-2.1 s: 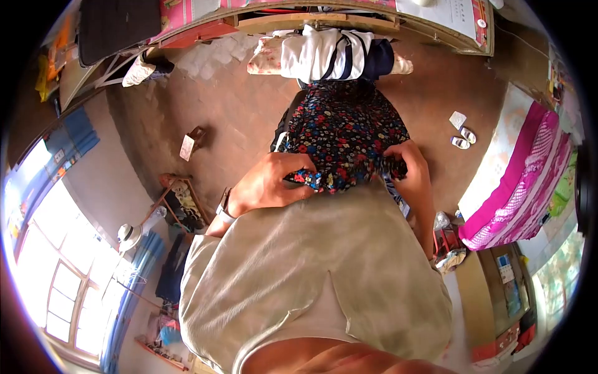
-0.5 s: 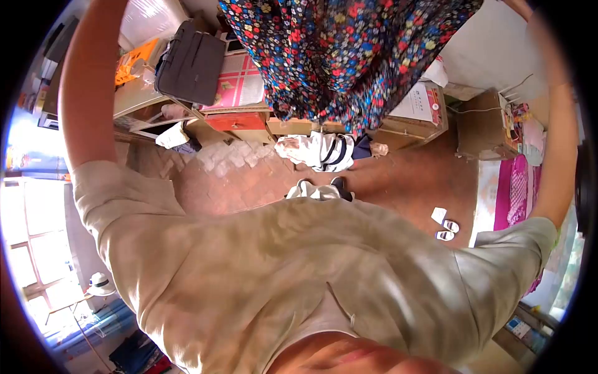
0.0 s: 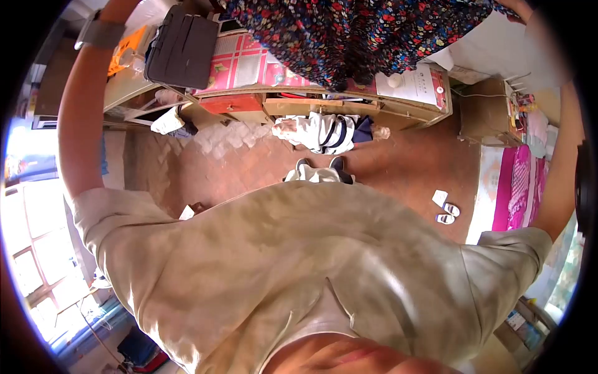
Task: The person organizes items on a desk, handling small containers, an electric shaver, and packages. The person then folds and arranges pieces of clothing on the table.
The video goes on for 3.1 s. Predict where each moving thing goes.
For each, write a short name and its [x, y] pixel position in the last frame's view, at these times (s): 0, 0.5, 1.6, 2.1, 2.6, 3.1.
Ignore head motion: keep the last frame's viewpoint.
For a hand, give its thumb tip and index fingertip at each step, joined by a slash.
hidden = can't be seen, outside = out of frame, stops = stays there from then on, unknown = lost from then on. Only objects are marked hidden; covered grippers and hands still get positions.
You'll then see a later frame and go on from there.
dark floral garment: hidden [349, 50] hidden [323, 70] [325, 69] [327, 46]

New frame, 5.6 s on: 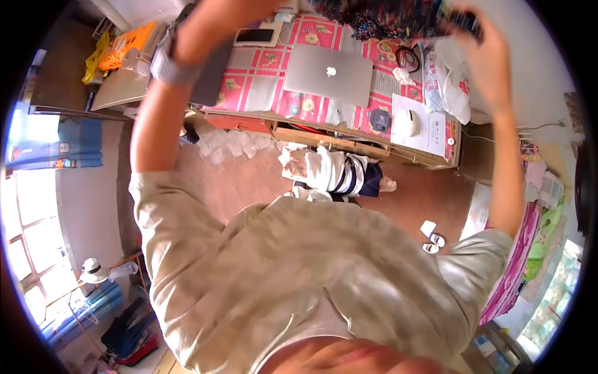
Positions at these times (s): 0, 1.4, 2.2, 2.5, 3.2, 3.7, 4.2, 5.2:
dark floral garment: [383, 17] [331, 100] [316, 94] [255, 87] [247, 95] stops
white shirt with navy stripes: [338, 173] [338, 173] [338, 173] [338, 173] [336, 178] [329, 172] stops
left hand: outside [310, 102]/[294, 101] [292, 91]/[288, 81] [231, 77]/[226, 72] [312, 158]/[305, 150] [302, 153]/[303, 146] [276, 181]/[275, 174] [302, 216]/[312, 201]
right hand: [457, 37]/[446, 13] [351, 102]/[370, 100] [324, 77]/[329, 74] [267, 65]/[274, 65] [353, 170]/[364, 171] [375, 165]/[374, 162] [380, 195]/[379, 192] [380, 199]/[381, 197]

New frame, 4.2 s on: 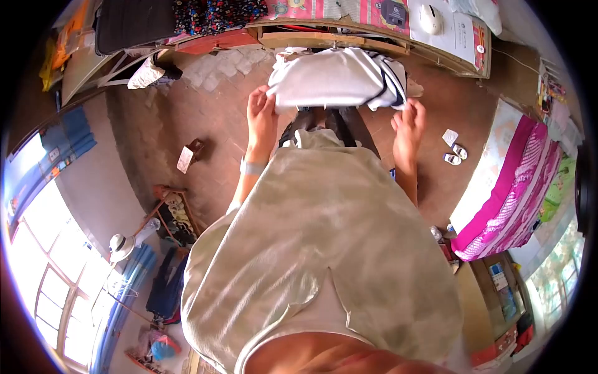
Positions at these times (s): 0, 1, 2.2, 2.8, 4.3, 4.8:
white shirt with navy stripes: [336, 79] [335, 80] [317, 71] [305, 70] [413, 6] [333, 2]
left hand: [271, 97]/[267, 88] [307, 145]/[319, 122] [327, 105]/[330, 88] [275, 89]/[289, 77] [351, 12]/[361, 6] unknown
right hand: [409, 105]/[407, 100] [407, 109]/[408, 106] [352, 106]/[349, 101] [322, 102]/[329, 77] unknown

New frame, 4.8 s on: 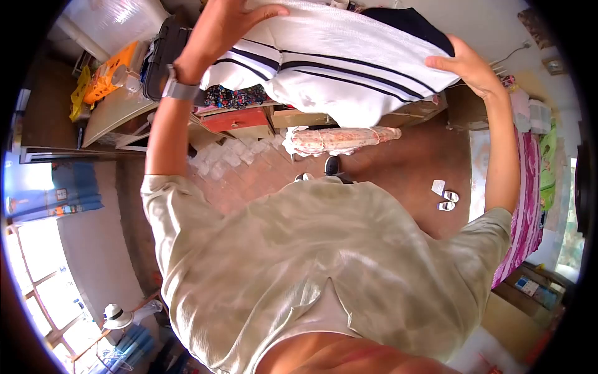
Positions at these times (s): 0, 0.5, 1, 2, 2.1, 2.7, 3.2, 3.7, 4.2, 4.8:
white shirt with navy stripes: [336, 64] [321, 52] [302, 55] [317, 25] outside [309, 58] [310, 66] [311, 64] [314, 71] [316, 63]
left hand: [280, 10]/outside outside outside [210, 7]/[209, 1] outside [248, 100]/[253, 94] [312, 105]/[307, 93] [300, 92]/[296, 87] [349, 94]/[352, 80] [368, 89]/[365, 84]
right hand: [425, 58]/[421, 40] [378, 59]/[372, 45] [402, 52]/[405, 42] [406, 9]/[405, 7] outside [369, 88]/[364, 84] [334, 96]/[337, 84] [340, 86]/[341, 79] [374, 78]/[375, 83] [347, 63]/[347, 60]

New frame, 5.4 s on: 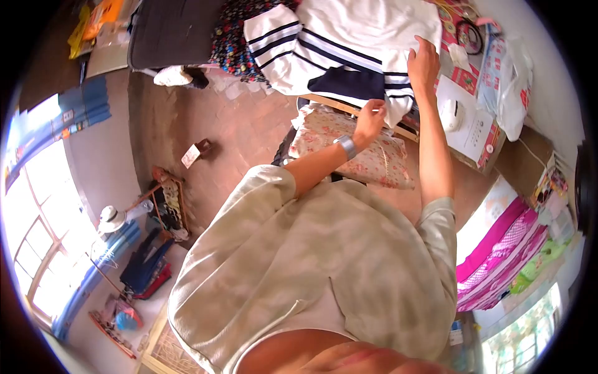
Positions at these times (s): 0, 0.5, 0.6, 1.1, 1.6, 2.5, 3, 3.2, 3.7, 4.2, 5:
white shirt with navy stripes: [350, 47] [334, 40] [330, 38] [324, 42] [326, 39] [345, 45] [361, 56] [362, 56] [358, 65] [364, 51] [373, 29]
left hand: [384, 106]/[383, 105] [280, 81]/[271, 84] [282, 84]/[274, 87] [273, 90]/[272, 81] [273, 90]/[272, 83] [280, 95]/[279, 91] [289, 88]/[291, 91] [285, 90]/[285, 93] [265, 102]/[265, 104] [287, 58]/[288, 49] outside
right hand: [412, 47]/[417, 36] [249, 32]/[267, 28] [250, 33]/[263, 29] [272, 27]/[280, 28] [249, 29]/[259, 29] [359, 57]/[366, 53] [400, 118]/[396, 121] [398, 118]/[396, 118] [411, 139]/[409, 140] [417, 106]/[422, 99] [445, 28]/[445, 33]

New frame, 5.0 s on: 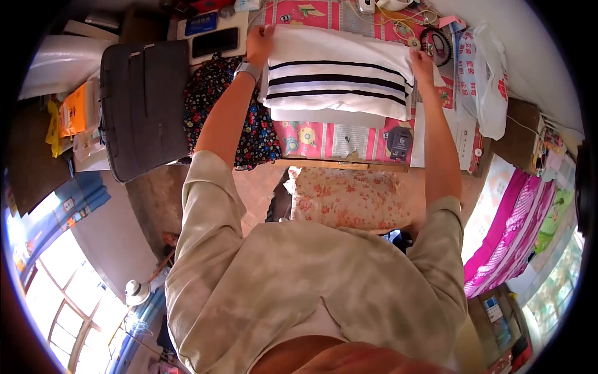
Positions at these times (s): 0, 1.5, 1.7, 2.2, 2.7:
white shirt with navy stripes: [336, 77] [219, 120] [230, 117] [224, 122] [228, 130]
left hand: [275, 26]/[268, 32] [203, 166]/[205, 165] [212, 160]/[221, 158] [217, 159]/[218, 152] [218, 163]/[221, 155]
right hand: [408, 48]/[409, 52] [197, 55]/[200, 40] [219, 73]/[223, 46] [216, 83]/[222, 67] [219, 100]/[228, 83]

